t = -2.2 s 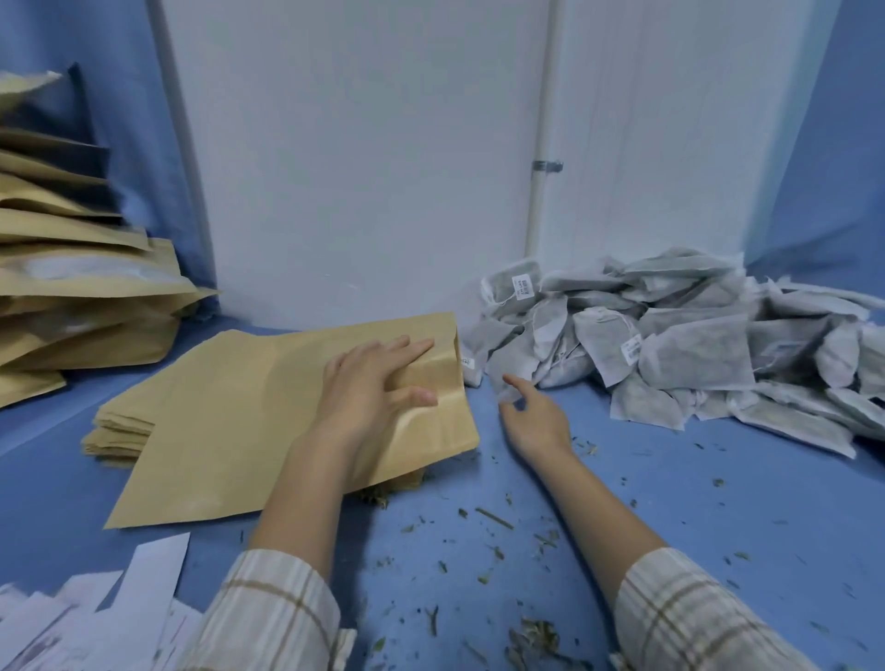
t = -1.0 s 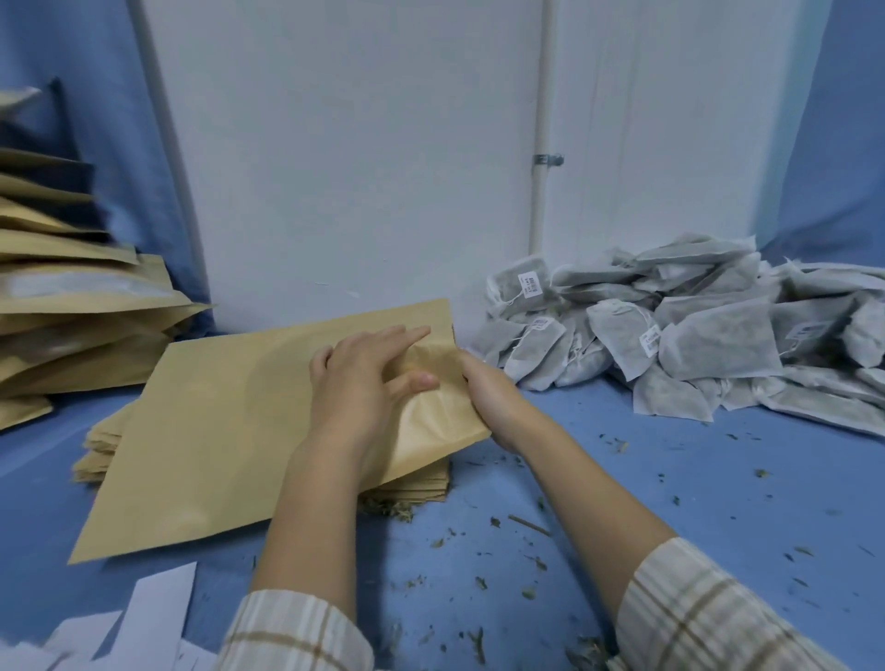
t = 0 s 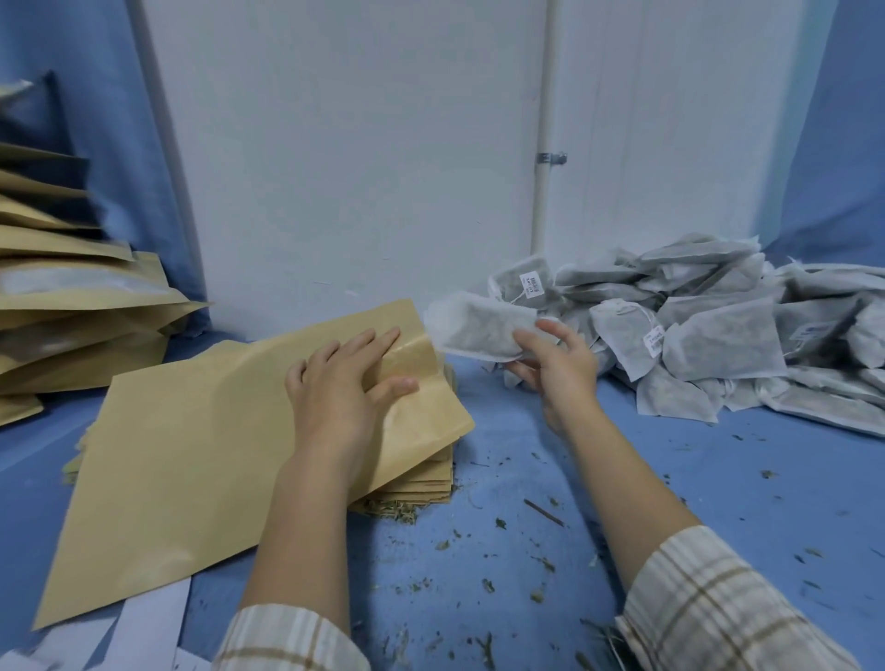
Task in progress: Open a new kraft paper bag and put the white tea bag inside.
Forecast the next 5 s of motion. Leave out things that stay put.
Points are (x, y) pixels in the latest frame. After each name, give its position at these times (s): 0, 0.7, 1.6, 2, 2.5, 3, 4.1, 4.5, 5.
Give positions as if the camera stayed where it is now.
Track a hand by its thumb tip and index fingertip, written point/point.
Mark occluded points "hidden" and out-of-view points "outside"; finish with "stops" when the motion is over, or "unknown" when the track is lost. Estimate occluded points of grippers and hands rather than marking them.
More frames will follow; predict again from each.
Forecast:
kraft paper bag with window: (249, 457) (293, 441) (304, 435) (319, 425) (357, 402) (326, 421) (322, 421) (348, 415) (333, 426)
white tea bag: hidden (538, 345) (521, 357) hidden hidden hidden hidden hidden hidden
white tea bag: hidden hidden hidden (567, 348) (567, 348) (552, 349) (524, 334) (525, 357) hidden
left hand: (415, 370)/(398, 323) (446, 363)/(435, 318) (463, 377)/(453, 322) (478, 369)/(474, 319) (500, 360)/(505, 323) (481, 359)/(471, 316) (474, 356)/(465, 311) (490, 354)/(487, 305) (482, 343)/(477, 306)
right hand: (516, 331)/(532, 322) (516, 363)/(526, 349) (541, 344)/(527, 328) (469, 352)/(461, 338) (463, 340)/(456, 355) (546, 370)/(553, 368) (548, 306)/(558, 290) (506, 342)/(509, 332) (490, 377)/(471, 359)

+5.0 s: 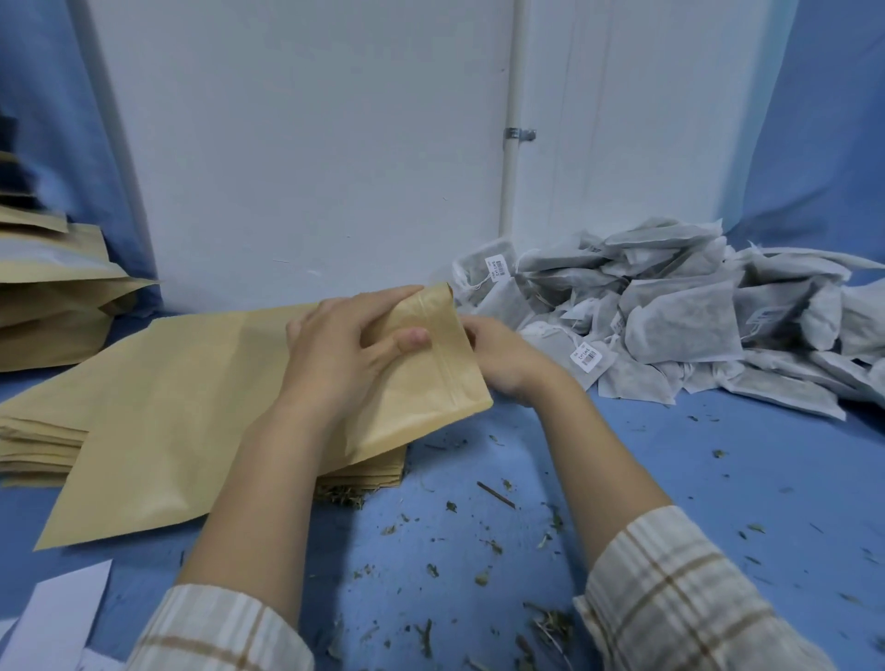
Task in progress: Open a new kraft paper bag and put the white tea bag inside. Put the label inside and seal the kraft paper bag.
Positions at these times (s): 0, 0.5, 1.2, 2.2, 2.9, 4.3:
kraft paper bag with window: (270, 408) (305, 370) (270, 393) (291, 370) (73, 222) hidden
white tea bag: (508, 370) (508, 370) (512, 350) hidden hidden hidden
left hand: (432, 321)/(430, 283) (461, 339)/(466, 336) (473, 339)/(436, 308) (483, 305)/(473, 280) unknown
right hand: (446, 358)/(428, 339) (430, 353)/(424, 365) (532, 357)/(546, 331) (423, 326)/(403, 324) (15, 70)/(171, 40) outside

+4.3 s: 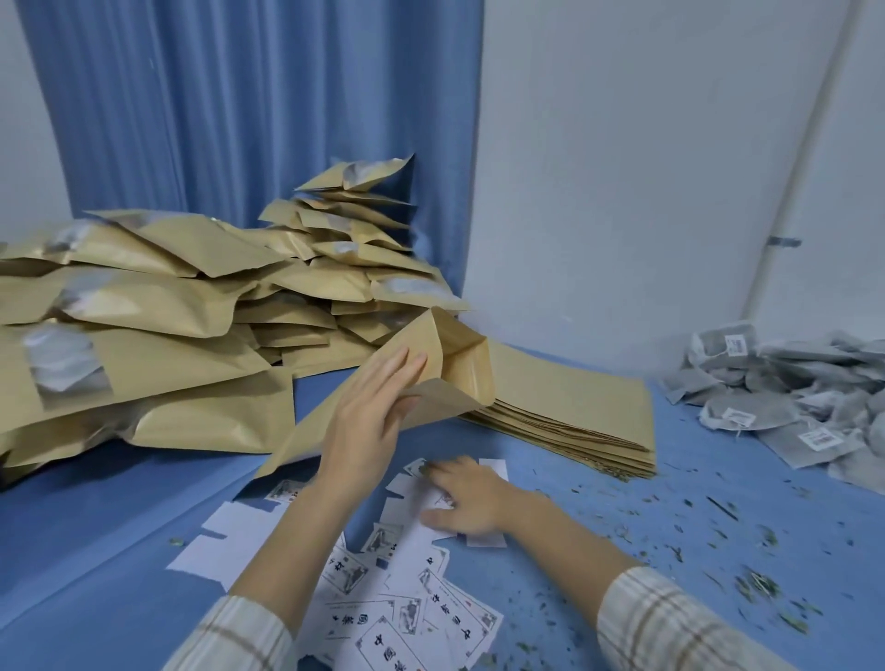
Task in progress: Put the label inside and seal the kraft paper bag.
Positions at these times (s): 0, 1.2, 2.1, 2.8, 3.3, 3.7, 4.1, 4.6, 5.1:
kraft paper bag with window: (387, 387) (417, 363) (488, 372) (511, 441) (519, 428) (521, 424) (511, 438) (524, 435) (506, 429)
left hand: (404, 402)/(416, 355) (408, 353)/(424, 309) (417, 256)/(431, 242) (417, 270)/(418, 278) (463, 270)/(461, 304) (455, 272)/(444, 297) (432, 265)/(430, 297) (415, 273)/(420, 308) (391, 278)/(395, 312)
right hand: (424, 511)/(421, 465) (483, 345)/(465, 356) (562, 260)/(573, 253) (566, 275)/(587, 231) (490, 290)/(493, 277) (467, 289)/(484, 285) (442, 292)/(471, 292) (495, 291)/(519, 290) (555, 292)/(570, 286)

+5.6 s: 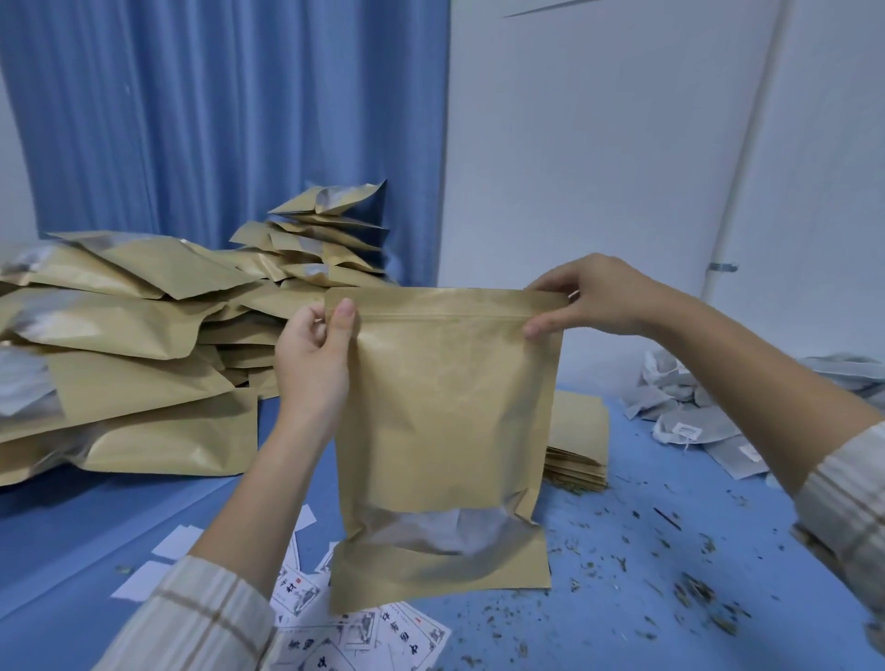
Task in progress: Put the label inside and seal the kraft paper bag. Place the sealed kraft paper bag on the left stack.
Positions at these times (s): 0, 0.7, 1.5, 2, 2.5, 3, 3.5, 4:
kraft paper bag with window: (442, 443) (452, 444) (469, 457) (469, 453) (444, 441) (425, 430) (279, 281) (206, 439)
left hand: (344, 297)/(343, 329) (359, 294)/(351, 326) (375, 305)/(371, 329) (372, 296)/(375, 312) (414, 430)/(399, 407) (388, 441)/(378, 441) (221, 361)/(272, 356) (189, 342)/(244, 348)
right hand: (516, 328)/(523, 316) (457, 322)/(469, 315) (391, 322)/(409, 321) (434, 311)/(505, 305) (516, 291)/(537, 288) (485, 443)/(479, 424) (317, 311)/(316, 313) (172, 244)/(179, 265)

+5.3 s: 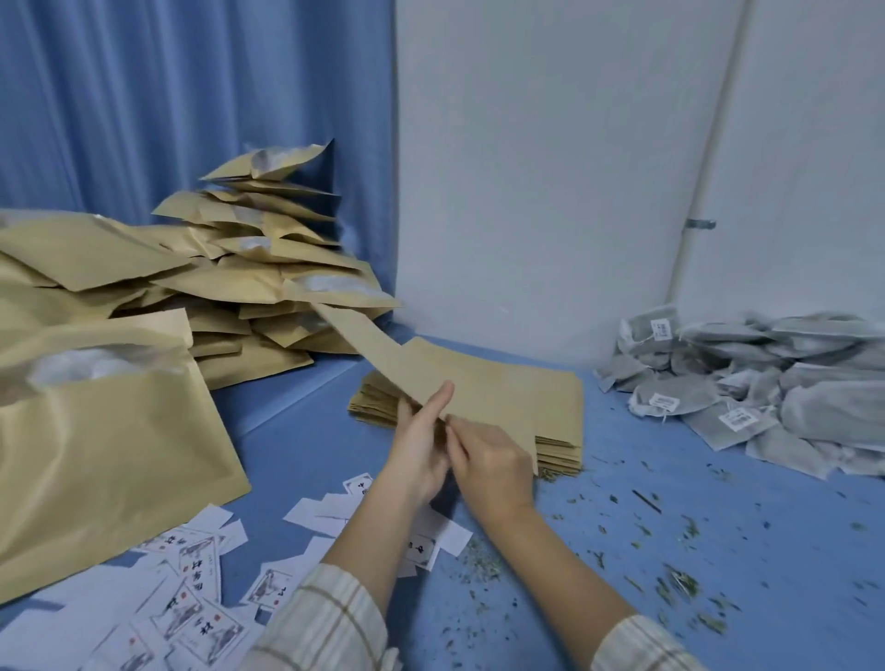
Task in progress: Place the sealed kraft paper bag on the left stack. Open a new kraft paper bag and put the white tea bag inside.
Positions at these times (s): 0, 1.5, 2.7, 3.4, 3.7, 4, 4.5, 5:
kraft paper bag with window: (436, 380) hidden (337, 534) (587, 408) (574, 350) (530, 421) (684, 524) (657, 441)
left hand: (452, 387)/(443, 383) (419, 404)/(412, 420) (456, 437)/(460, 435) (489, 466)/(519, 443) (479, 448)/(511, 421) (560, 417)/(541, 409) (509, 474)/(580, 338) (590, 473)/(619, 366)
right hand: (450, 438)/(448, 430) (394, 463)/(403, 457) (487, 421)/(483, 431) (528, 409)/(532, 423) (518, 394)/(516, 403) (502, 419)/(508, 426) (543, 377)/(511, 389) (629, 348)/(577, 365)

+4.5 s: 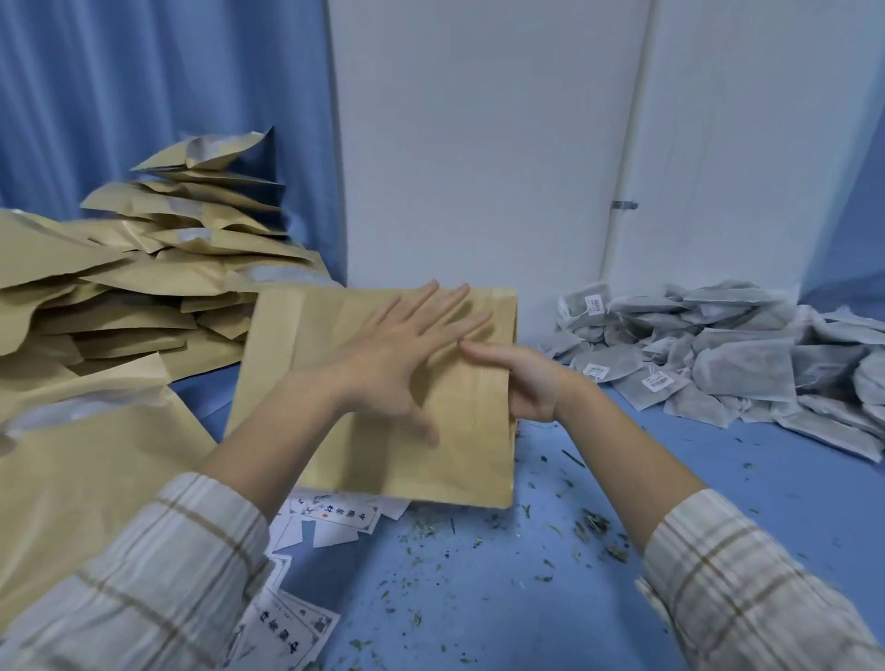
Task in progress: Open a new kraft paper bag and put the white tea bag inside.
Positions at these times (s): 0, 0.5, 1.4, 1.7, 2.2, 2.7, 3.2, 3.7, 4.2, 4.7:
kraft paper bag with window: (376, 394) (434, 395) (460, 370) (458, 378) (490, 376) (461, 379) (447, 385) (445, 389) (441, 389) (484, 381)
white tea bag: (607, 362) (607, 362) (607, 362) (607, 362) (603, 369) (600, 374) (593, 374) (592, 377) (588, 354) hidden
left hand: (434, 438)/(489, 310) (512, 433)/(537, 336) (530, 402)/(553, 328) (530, 401)/(545, 327) (547, 408)/(576, 334) (532, 401)/(551, 327) (525, 401)/(537, 326) (522, 405)/(535, 329) (524, 401)/(535, 326) (564, 408)/(589, 335)
right hand: (460, 347)/(435, 361) (546, 319)/(505, 338) (639, 391)/(649, 393) (696, 380)/(700, 371) (576, 372)/(572, 365) (610, 379)/(607, 364) (582, 383)/(598, 365) (601, 379)/(630, 374) (607, 361)/(606, 354) (599, 361)/(593, 366)

